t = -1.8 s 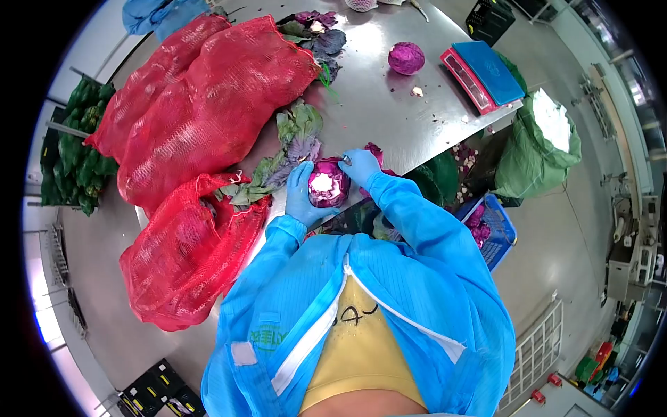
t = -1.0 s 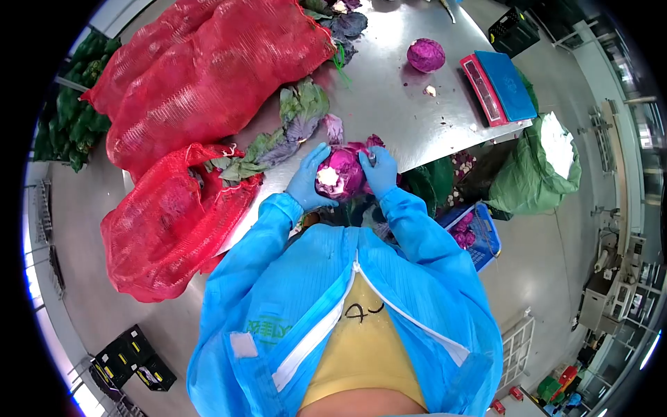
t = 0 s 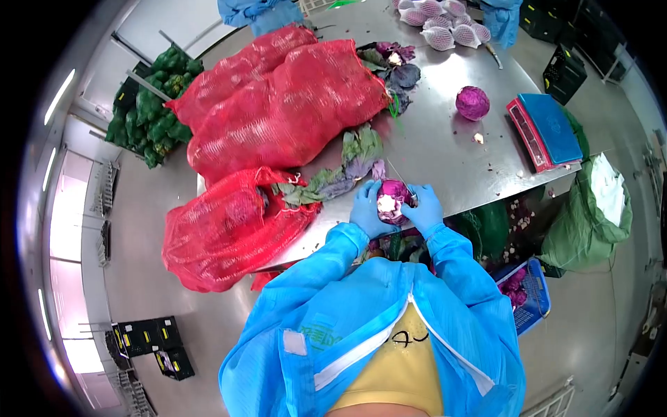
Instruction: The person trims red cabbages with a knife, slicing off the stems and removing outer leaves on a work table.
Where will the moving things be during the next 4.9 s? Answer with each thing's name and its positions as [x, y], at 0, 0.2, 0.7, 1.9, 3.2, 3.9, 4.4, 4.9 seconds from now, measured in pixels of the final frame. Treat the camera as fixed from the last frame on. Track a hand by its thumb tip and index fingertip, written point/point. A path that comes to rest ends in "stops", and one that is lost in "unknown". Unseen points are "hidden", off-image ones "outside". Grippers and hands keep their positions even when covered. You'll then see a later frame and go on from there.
red cabbage with white cut stem: [394, 201] [394, 200] [389, 199] [403, 194] [400, 207] [401, 197] [402, 198] [408, 199]
knife with curved steel blade: [410, 192] [411, 187] [422, 175] hidden [433, 191] hidden hidden hidden
left hand: [397, 227]/[378, 182] [396, 227]/[379, 179] [383, 227]/[381, 177] [406, 218]/[389, 169] [388, 234]/[396, 179] [398, 221]/[394, 172] [401, 221]/[393, 172] [409, 226]/[402, 178]
right hand: [401, 204]/[409, 185] [408, 203]/[412, 189] [403, 193]/[411, 194] [448, 217]/[447, 221] [420, 201]/[421, 198] [419, 209]/[433, 201] [412, 206]/[424, 196] [418, 205]/[429, 195]

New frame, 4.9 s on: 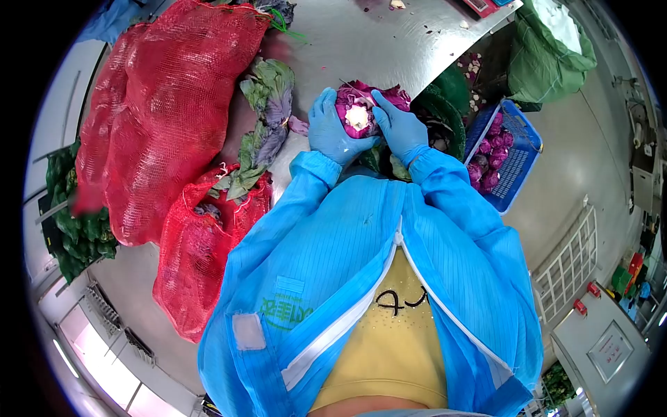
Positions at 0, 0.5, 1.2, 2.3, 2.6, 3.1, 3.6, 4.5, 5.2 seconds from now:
red cabbage with white cut stem: [357, 112] [356, 119] [340, 118] [347, 122] [341, 129] [326, 135] [328, 142] [325, 137] [318, 140]
knife with curved steel blade: hidden [388, 94] [364, 100] [355, 86] [347, 98] [384, 98] [362, 132] [373, 98] [325, 111]
left hand: [376, 140]/[335, 92] [371, 146]/[330, 98] [350, 145]/[317, 96] [340, 153]/[337, 92] [354, 136]/[307, 106] [324, 143]/[289, 124] [339, 148]/[296, 135] [329, 144]/[288, 128] [316, 147]/[284, 135]
right hand: [374, 111]/[378, 93] [375, 94]/[384, 86] [360, 122]/[358, 101] [360, 103]/[364, 96] [361, 109]/[365, 100] [367, 119]/[387, 93] [357, 142]/[360, 123] [365, 111]/[371, 101] [333, 131]/[334, 107]

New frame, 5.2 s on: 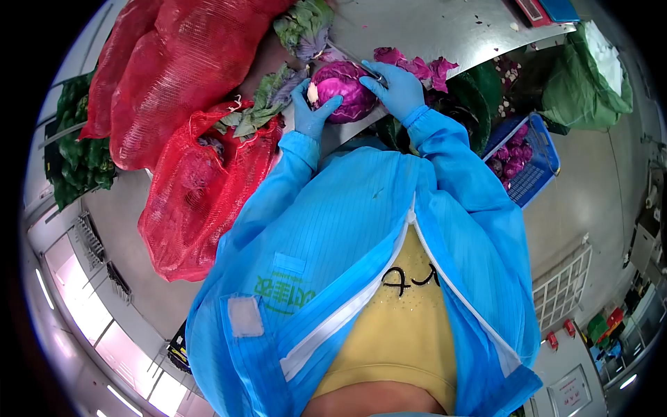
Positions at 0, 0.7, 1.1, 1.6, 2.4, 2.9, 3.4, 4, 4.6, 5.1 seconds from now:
red cabbage with white cut stem: [343, 92] [350, 96] [349, 94] [347, 91] [359, 90] [349, 94] [367, 90] [381, 92] [394, 85] [386, 93]
knife with curved steel blade: [357, 64] [412, 66] [376, 78] [419, 80] [391, 73] [441, 80] [385, 72] hidden hidden [403, 74]
left hand: [339, 98]/[309, 81] [354, 112]/[322, 73] [355, 112]/[322, 72] [342, 104]/[319, 76] [348, 120]/[332, 69] [351, 93]/[314, 82] [376, 112]/[337, 65] [391, 114]/[352, 60] [401, 106]/[369, 54] [391, 117]/[360, 62]
right hand: [361, 85]/[368, 63] [391, 78]/[408, 57] [372, 92]/[375, 70] [409, 83]/[418, 82] [388, 92]/[396, 84] [431, 87]/[440, 79] [391, 97]/[402, 72] [396, 95]/[402, 74] [412, 78]/[416, 71] [393, 80]/[407, 62]

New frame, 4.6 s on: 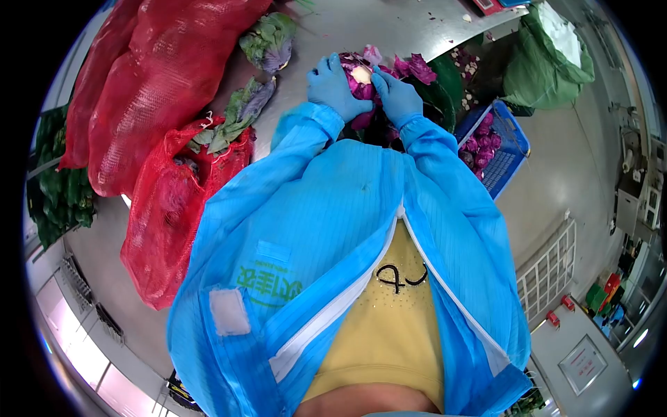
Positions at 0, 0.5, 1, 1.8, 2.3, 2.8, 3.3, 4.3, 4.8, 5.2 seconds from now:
red cabbage with white cut stem: [357, 85] [351, 93] [339, 98] [345, 100] [359, 90] [330, 91] stops
knife with curved steel blade: hidden [365, 74] [375, 79] [370, 70] [380, 66] [383, 62] [352, 78] [390, 75] [358, 75] [346, 63]
left hand: [367, 105]/[332, 58] [358, 116]/[324, 67] [350, 123]/[314, 75] [351, 126]/[325, 72] [364, 113]/[338, 60] [338, 118]/[305, 70] [336, 119]/[317, 65] [339, 105]/[306, 62] [341, 107]/[304, 65] [343, 113]/[309, 67]
right hand: [374, 76]/[378, 71] [356, 80]/[368, 63] [363, 85]/[382, 69] [357, 92]/[366, 83] [372, 71]/[383, 71] [373, 88]/[383, 74] [347, 106]/[348, 86] [376, 92]/[381, 78] [341, 93]/[351, 75] [343, 99]/[353, 81]

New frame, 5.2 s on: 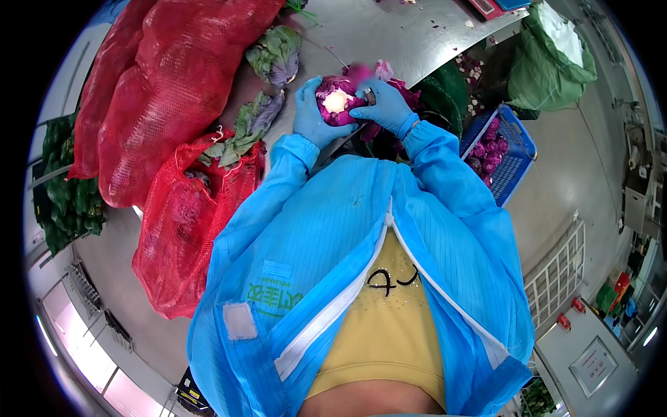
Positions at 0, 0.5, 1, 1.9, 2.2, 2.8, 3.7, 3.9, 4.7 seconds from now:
red cabbage with white cut stem: [339, 101] [336, 97] [336, 96] [334, 99] [334, 101] [324, 108] [316, 99] [309, 103] [302, 111]
knife with curved steel blade: [353, 76] [390, 65] [373, 80] [400, 76] [351, 96] [360, 83] [331, 80] [310, 93] [338, 97]
left hand: [352, 126]/[317, 81] [351, 116]/[308, 78] [350, 115]/[306, 77] [347, 114]/[305, 77] [345, 117]/[305, 77] [327, 133]/[296, 82] [310, 113]/[278, 99] [312, 101]/[268, 87] [305, 109]/[271, 97]
right hand: [352, 113]/[361, 94] [373, 99]/[379, 95] [357, 104]/[374, 89] [385, 100]/[402, 89] [362, 107]/[370, 96] [344, 92]/[352, 88] [345, 95]/[354, 94] [329, 104]/[338, 101] [328, 110]/[342, 102]

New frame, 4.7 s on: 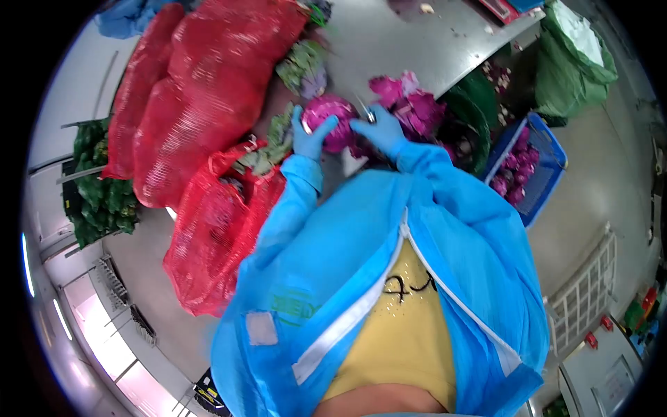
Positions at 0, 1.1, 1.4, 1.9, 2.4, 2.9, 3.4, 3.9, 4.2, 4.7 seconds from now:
red cabbage with white cut stem: [330, 123] [346, 121] [346, 123] [357, 125] [353, 128] [356, 125] [373, 130] [357, 133] [355, 139] [352, 140]
knife with curved steel blade: [365, 108] [359, 103] [354, 103] [398, 93] [364, 107] [358, 114] [399, 60] [387, 88] [376, 111] [352, 103]
left hand: [333, 121]/[301, 109] [345, 121]/[324, 105] [348, 121]/[327, 101] [360, 134]/[336, 99] [357, 132]/[339, 97] [360, 136]/[341, 97] [374, 159]/[360, 95] [363, 157]/[337, 109] [355, 168]/[339, 113] [349, 170]/[340, 113]
right hand: [355, 122]/[368, 113] [361, 123]/[362, 96] [366, 121]/[367, 102] [393, 101]/[397, 94] [376, 123]/[368, 97] [377, 123]/[371, 101] [408, 83]/[415, 72] [382, 112]/[382, 95] [373, 129]/[364, 113] [369, 131]/[364, 116]

